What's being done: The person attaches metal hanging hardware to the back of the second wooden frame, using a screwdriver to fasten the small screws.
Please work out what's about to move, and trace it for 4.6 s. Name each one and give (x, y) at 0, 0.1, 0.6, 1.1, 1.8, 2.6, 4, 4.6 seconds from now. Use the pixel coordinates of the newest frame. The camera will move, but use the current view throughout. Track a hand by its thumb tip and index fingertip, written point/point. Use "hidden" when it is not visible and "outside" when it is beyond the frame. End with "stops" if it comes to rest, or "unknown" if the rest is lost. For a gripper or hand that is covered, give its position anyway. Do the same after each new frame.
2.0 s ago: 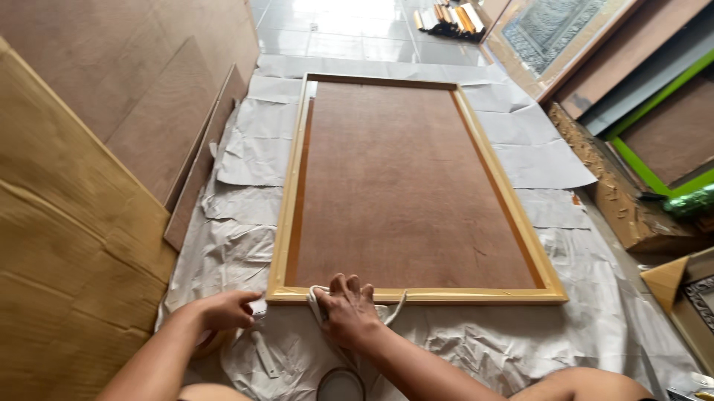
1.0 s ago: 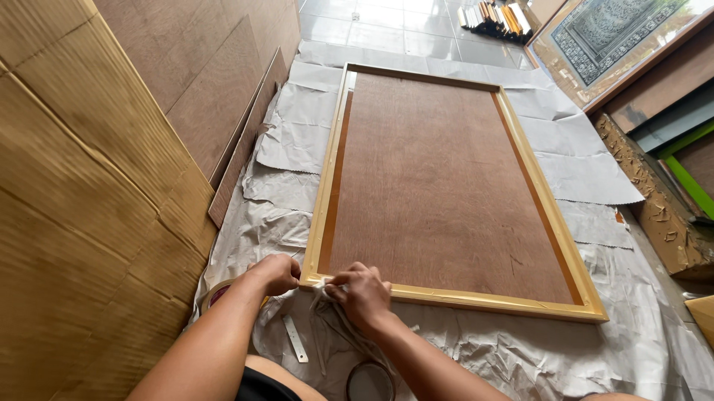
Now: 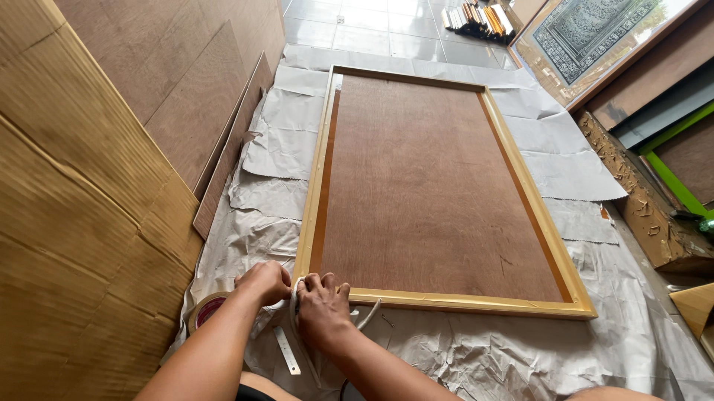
off-white cloth rag: (299, 306) (299, 309) (305, 309) (435, 315) (327, 309) (376, 323) (423, 319) (452, 327)
left hand: (285, 294)/(291, 295) (289, 292)/(291, 291) (281, 281)/(290, 272) (282, 284)/(297, 263) (286, 289)/(294, 278) (293, 285)/(296, 279) (303, 280)/(289, 256) (429, 329)/(420, 288)
right hand: (305, 306)/(300, 286) (307, 313)/(302, 285) (315, 315)/(310, 292) (474, 317)/(469, 303) (322, 299)/(327, 303) (368, 287)/(370, 288) (443, 301)/(439, 304) (451, 304)/(455, 302)

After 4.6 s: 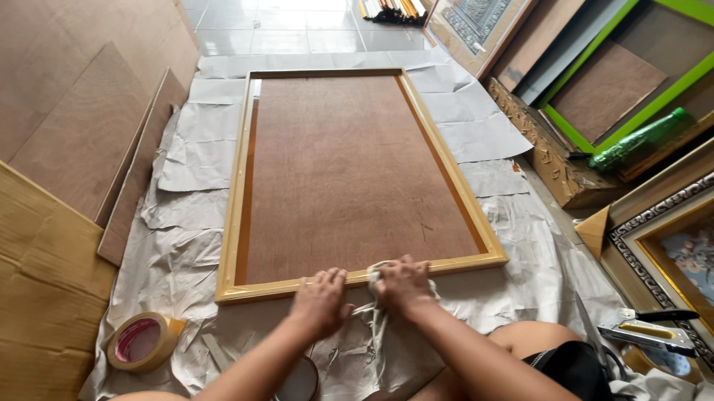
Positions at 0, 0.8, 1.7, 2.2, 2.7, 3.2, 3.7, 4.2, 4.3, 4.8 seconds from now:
off-white cloth rag: (379, 301) (425, 294) (461, 289) (448, 278) (473, 283) (408, 288) (262, 296) (277, 313) (315, 305) (407, 321)
left hand: (355, 307)/(344, 271) (384, 316)/(363, 275) (384, 313)/(363, 274) (388, 318)/(365, 274) (389, 316)/(367, 273) (365, 326)/(355, 279) (212, 326)/(180, 300) (251, 297)/(229, 270) (260, 301)/(235, 271) (242, 295)/(209, 275)
right hand: (374, 279)/(381, 277) (460, 275)/(441, 261) (491, 278)/(490, 268) (461, 291)/(449, 262) (502, 285)/(497, 259) (412, 308)/(403, 293) (262, 322)/(246, 299) (297, 323)/(275, 298) (347, 308)/(327, 287) (434, 307)/(438, 314)

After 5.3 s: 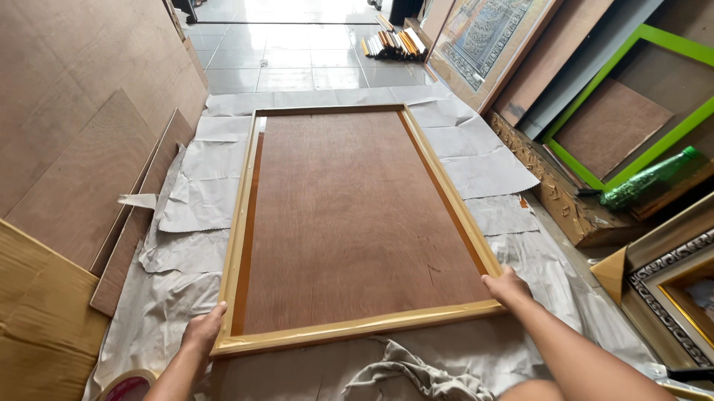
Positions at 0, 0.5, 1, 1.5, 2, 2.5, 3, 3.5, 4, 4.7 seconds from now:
large wooden picture frame with plywood back: (346, 209) (348, 201) (352, 139) (350, 41) (341, 5) outside outside (341, 0) (340, 32) (349, 167)
left hand: (225, 303)/(220, 317) (220, 288)/(199, 313) (151, 182)/(170, 175) outside outside outside outside outside outside (194, 223)/(177, 250)
right hand: (482, 277)/(500, 270) (496, 246)/(513, 263) (568, 120)/(548, 162) outside outside outside outside outside outside (567, 210)/(555, 221)

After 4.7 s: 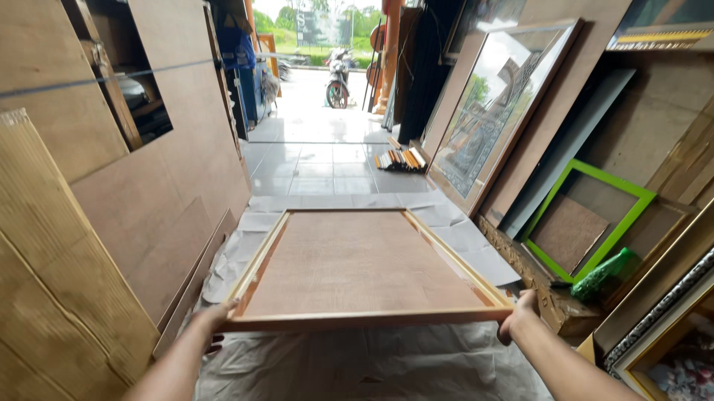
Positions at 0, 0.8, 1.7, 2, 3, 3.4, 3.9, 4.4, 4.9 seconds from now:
large wooden picture frame with plywood back: (357, 258) (355, 296) (354, 308) (353, 300) (360, 303) (362, 257) (359, 211) (361, 206) (366, 220)
left hand: (239, 297)/(221, 320) (247, 384)/outside (258, 314)/(240, 318) (272, 298)/(252, 307) (272, 287)/(244, 313) (267, 238)/(243, 264) (213, 186)/(205, 207) (187, 175)/(186, 191) (193, 178)/(214, 215)
right hand: (520, 296)/(512, 304) (492, 374)/(501, 394) (454, 321)/(467, 315) (444, 297)/(460, 297) (471, 283)/(482, 306) (478, 240)/(488, 266) (513, 193)/(506, 217) (533, 198)/(512, 232) (531, 224)/(510, 250)

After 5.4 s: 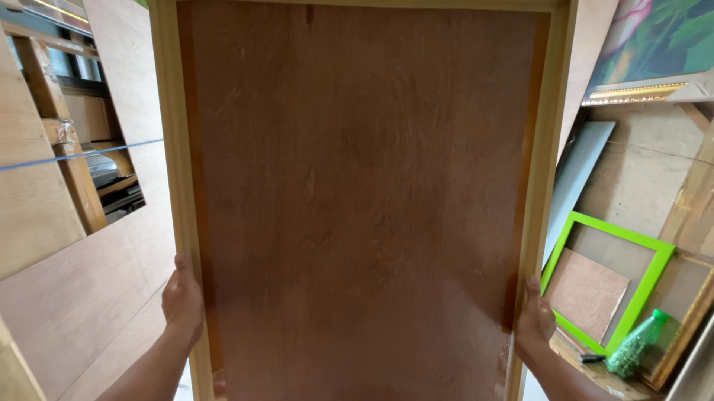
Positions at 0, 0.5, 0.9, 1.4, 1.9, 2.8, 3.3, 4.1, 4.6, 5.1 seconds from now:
large wooden picture frame with plywood back: (361, 273) (355, 252) (353, 278) (350, 237) (338, 251) (346, 260) (343, 257) (381, 243) (363, 177) (346, 199)
left hand: (176, 255)/(184, 265) (181, 254)/(190, 270) (153, 131)/(161, 157) (144, 139)/(160, 148) (148, 208)/(188, 226) (156, 221)/(166, 239) (144, 137)/(167, 164) (190, 142)/(214, 177) (189, 30)/(198, 113) (285, 1)/(269, 53)
right hand: (537, 275)/(521, 311) (524, 277)/(521, 315) (526, 153)/(563, 130) outside outside outside/(388, 5) outside/(380, 1) outside outside (629, 43)/(631, 88)

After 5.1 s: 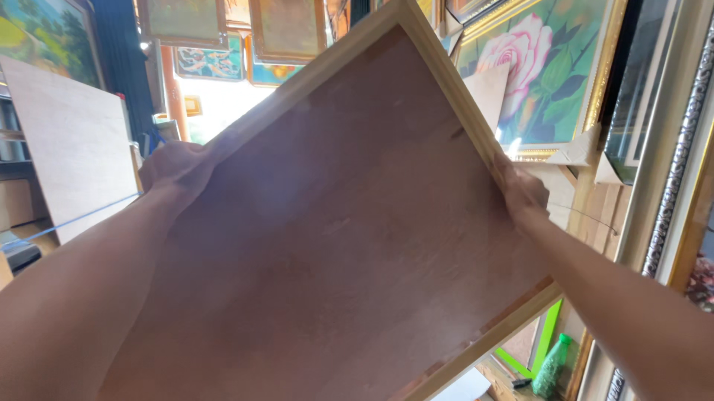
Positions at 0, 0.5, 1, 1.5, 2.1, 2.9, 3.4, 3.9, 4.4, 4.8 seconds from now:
large wooden picture frame with plywood back: (290, 284) (331, 307) (352, 309) (337, 337) (341, 354) (340, 368) (346, 368) (332, 369) (321, 372) (321, 362)
left hand: (228, 133)/(215, 165) (322, 163)/(291, 197) (367, 170)/(331, 198) (361, 221)/(325, 229) (382, 244)/(345, 255) (363, 243)/(341, 243) (156, 349)/(151, 352) (104, 257)/(70, 266) (146, 247)/(127, 257) (143, 289)/(121, 300)
right hand: (493, 151)/(505, 174) (532, 238)/(532, 257) (545, 287)/(550, 307) (525, 331)/(528, 363) (537, 367)/(526, 376) (386, 255)/(402, 240) (386, 253)/(404, 238) (394, 245)/(404, 247) (435, 238)/(446, 243) (425, 241)/(434, 243)

